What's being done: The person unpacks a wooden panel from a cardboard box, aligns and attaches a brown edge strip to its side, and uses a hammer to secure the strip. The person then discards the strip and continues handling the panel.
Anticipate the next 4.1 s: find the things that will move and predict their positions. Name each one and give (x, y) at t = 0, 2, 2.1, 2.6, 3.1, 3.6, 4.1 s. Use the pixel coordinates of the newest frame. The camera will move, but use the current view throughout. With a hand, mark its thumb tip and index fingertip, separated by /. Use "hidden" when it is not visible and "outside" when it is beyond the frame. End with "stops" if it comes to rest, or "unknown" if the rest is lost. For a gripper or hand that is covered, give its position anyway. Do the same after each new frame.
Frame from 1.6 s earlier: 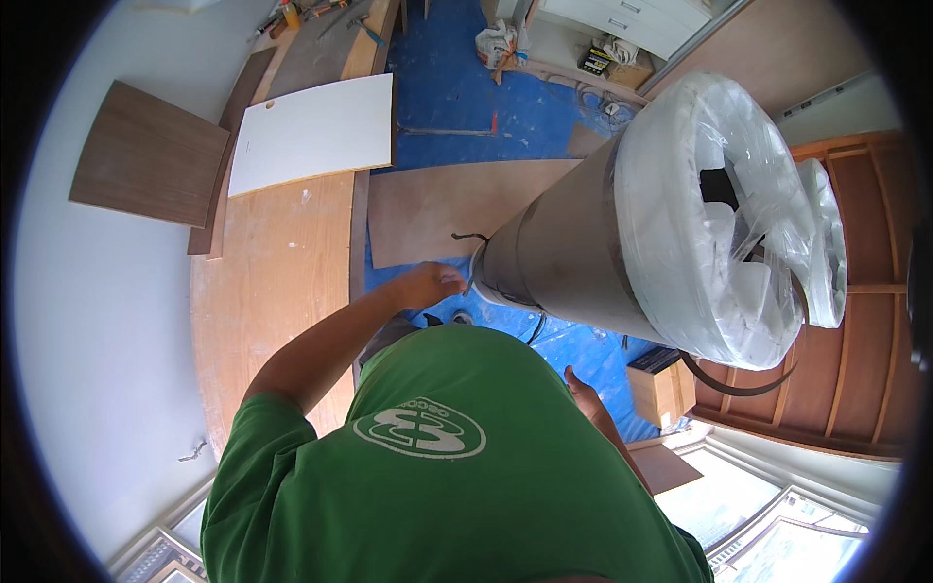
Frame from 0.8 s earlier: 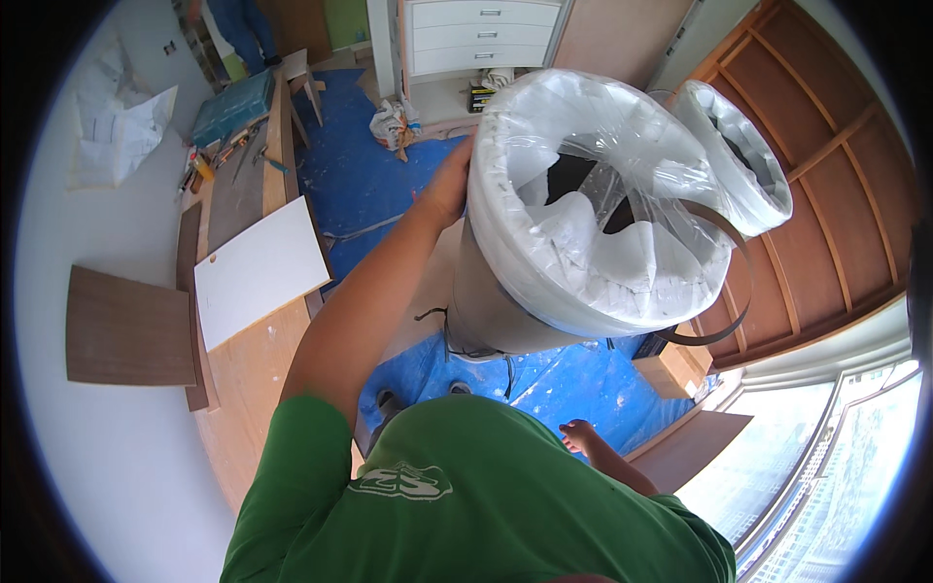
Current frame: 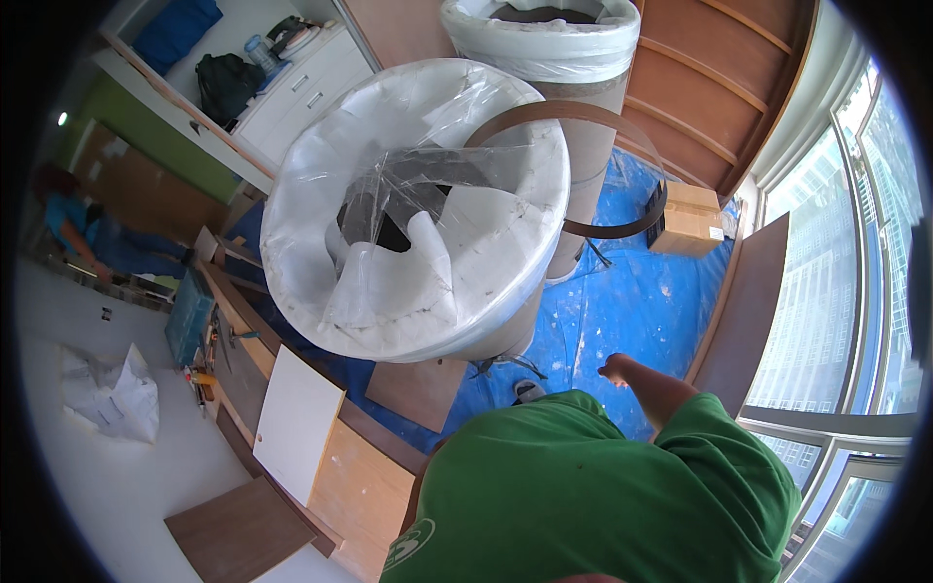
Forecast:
left hand: (466, 436)/(468, 435) (296, 478)/(299, 451) (365, 416)/(368, 402) (464, 497)/(465, 502) (456, 489)/(459, 489) (409, 475)/(412, 473) (395, 489)/(397, 485)
right hand: (594, 374)/(609, 380) (595, 363)/(604, 366) (589, 360)/(598, 362) (587, 346)/(609, 363) (583, 366)/(593, 365) (551, 394)/(553, 385) (476, 388)/(494, 393)

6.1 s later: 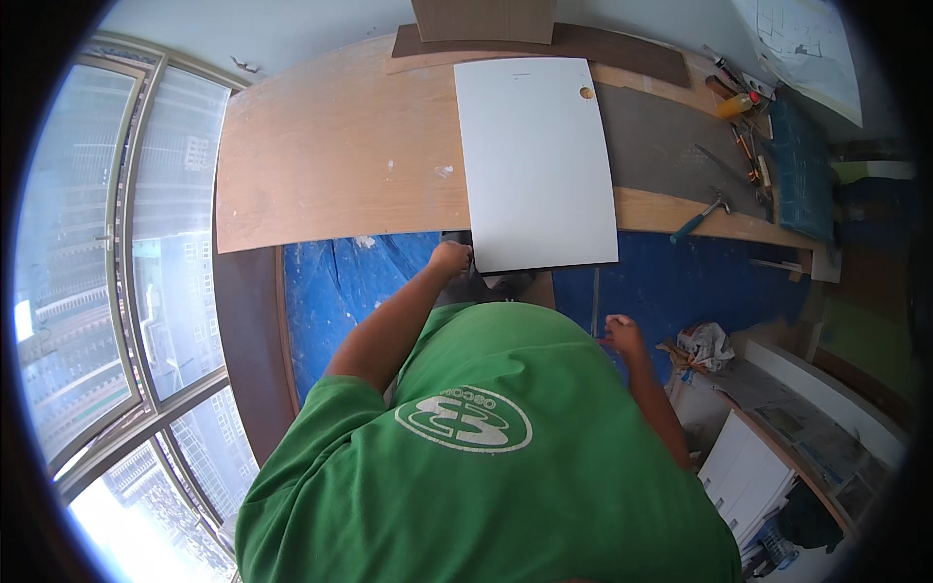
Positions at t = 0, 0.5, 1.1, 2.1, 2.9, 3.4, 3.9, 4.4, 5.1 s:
white and wood-grain panel: (536, 160) (534, 163) (532, 166) (537, 161) (543, 154) (554, 154) (562, 159) (566, 147) (517, 155)
left hand: (466, 262)/(465, 264) (475, 267)/(477, 264) (477, 286)/(474, 281) (489, 235)/(483, 240) (499, 227)/(489, 222) (533, 206)/(517, 198) (536, 176)/(526, 172) (542, 149)/(535, 146) (511, 123)/(510, 118)
right hand: (609, 317)/(606, 318) (614, 335)/(611, 339) (607, 314)/(606, 317) (614, 302)/(611, 304) (612, 313)/(608, 314) (598, 305)/(596, 309) (593, 336)/(591, 340) (590, 323)/(590, 327) (618, 146)/(591, 147)

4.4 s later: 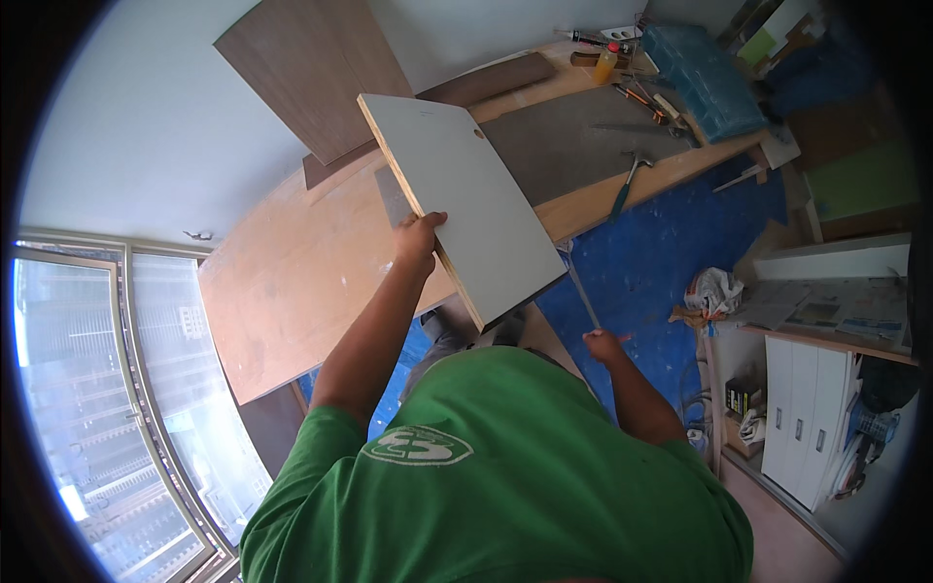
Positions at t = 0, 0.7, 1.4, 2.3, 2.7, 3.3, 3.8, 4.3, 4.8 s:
white and wood-grain panel: (464, 201) (425, 230) (327, 199) (287, 292) (290, 319) (254, 294) (281, 265) (280, 259) (275, 260)
left hand: (441, 215)/(437, 215) (376, 221)/(380, 215) (277, 266)/(270, 253) (254, 304)/(258, 295) (283, 364)/(282, 361) (241, 343)/(232, 315) (223, 333)/(221, 309) (212, 318)/(207, 295) (191, 311)/(184, 288)
right hand: (581, 335)/(584, 339) (508, 174)/(493, 186) (401, 188)/(407, 175) (315, 253)/(302, 241) (324, 283)/(310, 267) (315, 279)/(303, 262) (443, 240)/(448, 233) (551, 236)/(557, 238) (642, 135)/(649, 137)

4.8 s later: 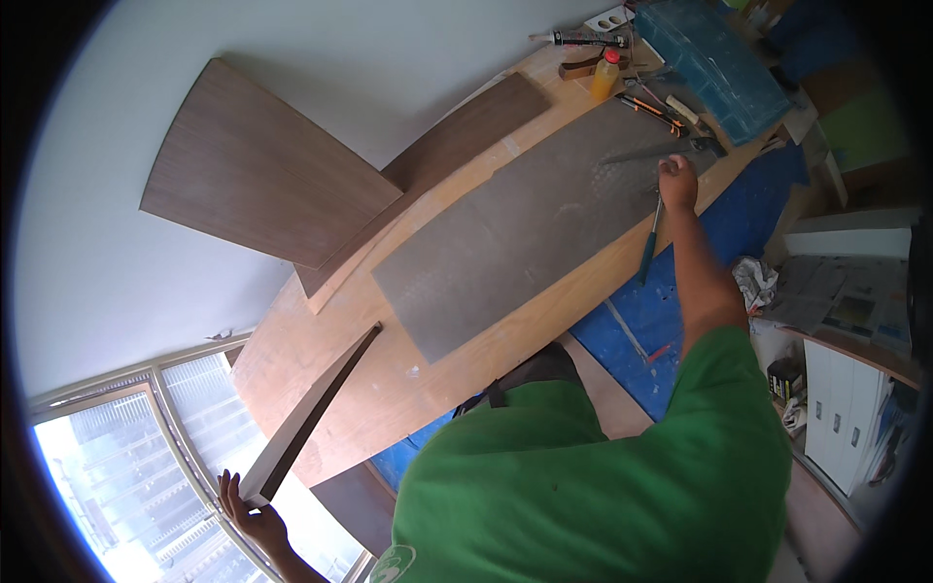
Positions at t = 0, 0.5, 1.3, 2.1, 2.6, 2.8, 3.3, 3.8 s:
white and wood-grain panel: (303, 420) (304, 411) (294, 407) (273, 438) (278, 469) (278, 477) (252, 470) (265, 475)
orange and black utility knife: (644, 108) (642, 107) (579, 173) (373, 388) (426, 341) (427, 320) (402, 377) (422, 417)
left hand: (249, 493)/(235, 477) (237, 488)/(221, 473) (235, 469)/(216, 454) (252, 483)/(231, 454) (278, 495)/(255, 468) (279, 495)/(265, 469) (291, 515)/(284, 491) (295, 524)/(299, 501)
right hand: (661, 162)/(670, 160) (658, 124)/(665, 107) (609, 153)/(570, 169) (377, 364)/(372, 359) (427, 329)/(431, 337) (432, 325)/(433, 321) (424, 375)/(431, 380) (434, 412)/(440, 412)

